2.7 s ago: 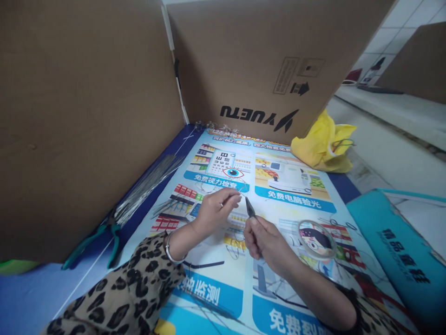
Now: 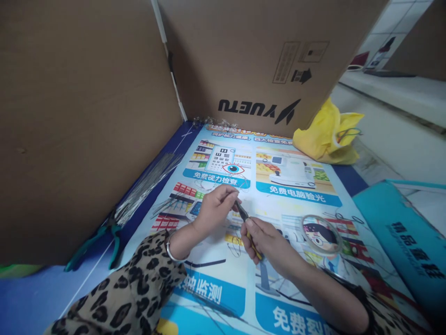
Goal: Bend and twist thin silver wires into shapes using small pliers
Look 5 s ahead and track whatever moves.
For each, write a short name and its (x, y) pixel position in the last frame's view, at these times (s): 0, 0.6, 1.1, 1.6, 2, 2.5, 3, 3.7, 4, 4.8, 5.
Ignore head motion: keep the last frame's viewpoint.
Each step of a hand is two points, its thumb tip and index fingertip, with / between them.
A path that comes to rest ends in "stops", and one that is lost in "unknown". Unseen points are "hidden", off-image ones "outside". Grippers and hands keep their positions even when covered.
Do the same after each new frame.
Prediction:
left hand: (237, 194)/(238, 195) (236, 194)/(236, 198) (237, 197)/(237, 201) (238, 200)/(241, 199) (234, 201)/(239, 203) (233, 202)/(238, 203) (232, 202)/(240, 197) (231, 202)/(238, 200) (231, 202)/(237, 202) (231, 201)/(237, 201) (227, 195)/(232, 195)
right hand: (246, 219)/(244, 236) (249, 216)/(244, 231) (248, 216)/(244, 232) (249, 217)/(246, 232) (248, 216)/(246, 231) (248, 217)/(245, 231) (248, 218)/(256, 231) stops

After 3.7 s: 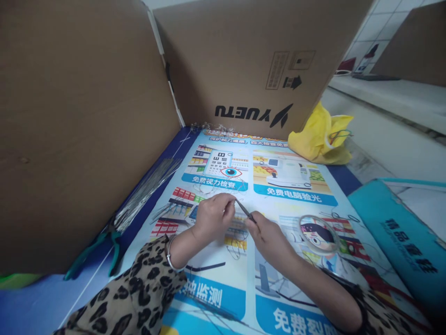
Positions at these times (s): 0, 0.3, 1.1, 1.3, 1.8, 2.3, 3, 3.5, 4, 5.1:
small yellow-handled pliers: (250, 217) (248, 216) (249, 216) (249, 216) (247, 216) (248, 216) (247, 216) (248, 217) (248, 220) (262, 208)
thin bent silver wire: (236, 197) (236, 198) (235, 197) (234, 197) (232, 193) (235, 198) (235, 198) (235, 199) (232, 205) (241, 188)
left hand: (228, 204)/(235, 203) (229, 205)/(234, 204) (229, 204)/(234, 204) (224, 198)/(230, 198) (225, 198)/(229, 200) (230, 203)/(234, 205) (228, 205)/(233, 204) (227, 204)/(232, 206) (222, 205)/(228, 211) (227, 206)/(228, 212)
right hand: (247, 220)/(253, 229) (246, 221)/(253, 232) (246, 220)/(254, 230) (245, 223)/(252, 232) (246, 221)/(253, 233) (246, 220)/(253, 233) (244, 220)/(252, 232) (245, 221)/(253, 231) (244, 224)/(251, 233) (253, 214)/(258, 220)

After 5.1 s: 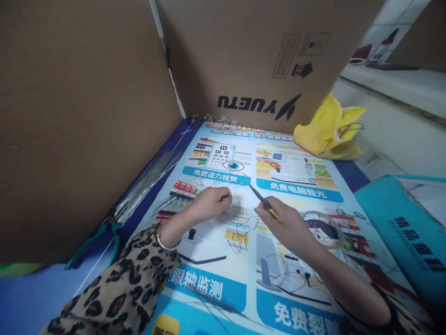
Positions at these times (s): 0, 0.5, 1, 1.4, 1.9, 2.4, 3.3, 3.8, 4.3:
small yellow-handled pliers: (266, 203) (254, 198) (268, 191) (272, 190) (273, 190) (272, 189) (272, 191) (275, 190) (280, 189)
thin bent silver wire: (244, 182) (245, 211) (251, 214) (251, 219) (252, 221) (252, 220) stops
thin looped silver wire: hidden hidden hidden hidden hidden hidden (239, 177) (245, 182) (252, 185)
left hand: (228, 200)/(230, 206) (240, 210)/(238, 215) (242, 208)/(240, 213) (235, 199)/(236, 203) (228, 167)/(230, 169) (231, 173)/(233, 171) (233, 177)/(236, 176) (236, 176)/(238, 175) (240, 178)/(248, 174)
right hand: (256, 209)/(261, 215) (247, 205)/(247, 209) (257, 195)/(259, 200) (260, 192)/(262, 197) (261, 192)/(261, 197) (261, 193)/(261, 197) (262, 194)/(262, 198) (265, 192)/(264, 195) (269, 190)/(269, 193)

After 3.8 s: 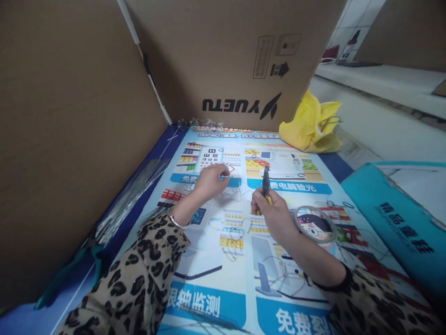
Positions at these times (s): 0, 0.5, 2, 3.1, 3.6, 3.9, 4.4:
small yellow-handled pliers: (266, 189) (270, 188) (276, 190) (269, 192) stops
thin looped silver wire: (236, 184) (243, 186) (250, 190) (247, 193) stops
left hand: (226, 178)/(228, 178) (230, 181)/(238, 176) (238, 186)/(239, 184) (236, 186)/(237, 187) stops
right hand: (256, 192)/(256, 196) (260, 190)/(260, 193) (265, 190)/(265, 192) (260, 193)/(261, 196) stops

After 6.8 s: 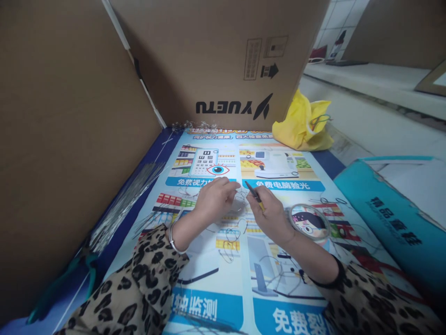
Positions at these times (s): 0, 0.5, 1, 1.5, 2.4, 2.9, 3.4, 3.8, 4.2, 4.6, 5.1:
thin looped silver wire: (240, 196) (240, 198) (238, 201) (238, 203) (237, 203) (237, 204) stops
left hand: (231, 192)/(238, 188) (229, 194)/(240, 192) (230, 198)/(238, 198) (230, 200)/(237, 201) (230, 201)/(236, 202) (231, 202)/(236, 204) (232, 202)/(236, 203) (232, 204)/(236, 206) stops
right hand: (250, 197)/(252, 200) (250, 196)/(251, 199) (247, 198)/(249, 200) (246, 200)/(247, 201) (245, 201)/(245, 201) (245, 202)/(245, 202) (246, 200)/(247, 202) (248, 198)/(248, 201) (247, 200)/(248, 202) (247, 200)/(248, 202) (246, 204)/(243, 203)

